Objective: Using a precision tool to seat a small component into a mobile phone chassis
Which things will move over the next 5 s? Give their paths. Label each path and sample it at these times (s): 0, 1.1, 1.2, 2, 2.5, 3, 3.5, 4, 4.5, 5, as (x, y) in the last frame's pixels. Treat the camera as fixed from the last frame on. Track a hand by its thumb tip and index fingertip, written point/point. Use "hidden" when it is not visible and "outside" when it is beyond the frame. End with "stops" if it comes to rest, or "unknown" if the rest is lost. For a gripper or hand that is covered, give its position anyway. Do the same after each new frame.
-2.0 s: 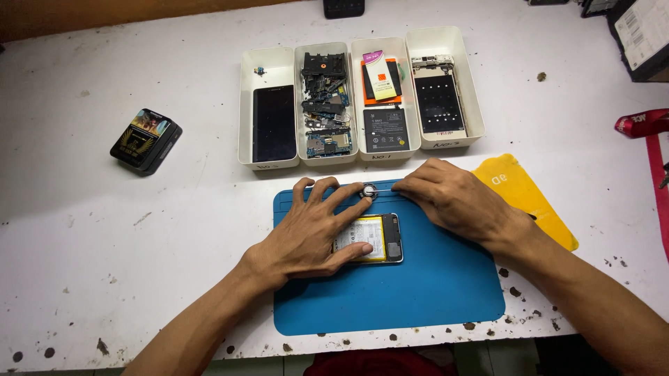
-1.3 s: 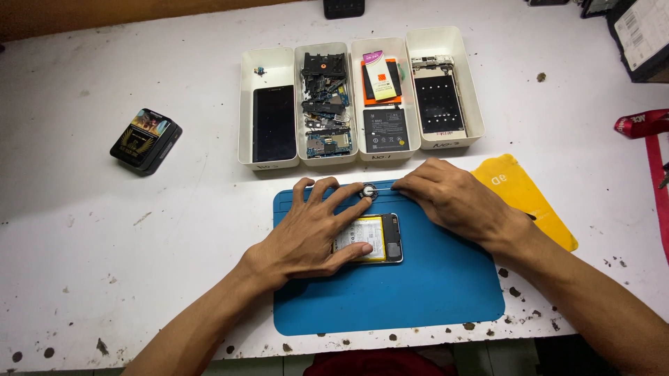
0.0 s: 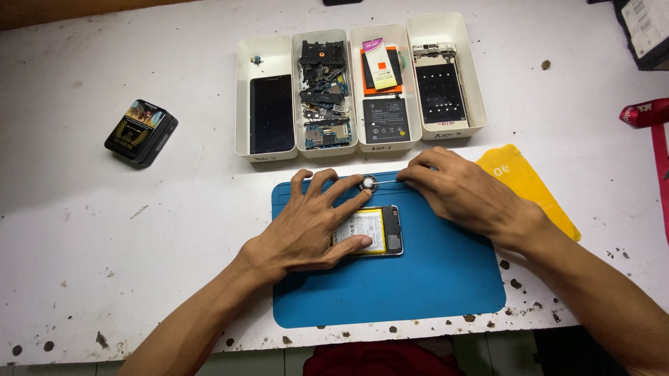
small precision screwdriver: (397, 181) (422, 191) (421, 203) (410, 233) (409, 240) stops
left hand: (371, 242)/(370, 194) (364, 262)/(371, 219) (364, 261)/(369, 221) (363, 258)/(371, 217) (363, 258)/(369, 215) (363, 257)/(370, 216) (363, 258)/(370, 217) (363, 258)/(369, 216) (363, 258)/(370, 217) (363, 251)/(372, 215)
right hand: (409, 181)/(403, 182) (424, 187)/(421, 167) (426, 195)/(421, 183) (415, 233)/(413, 217) (410, 249)/(409, 236) (400, 260)/(407, 243) (406, 254)/(403, 239) (408, 248)/(405, 233) (407, 248)/(404, 231) (411, 238)/(403, 240)

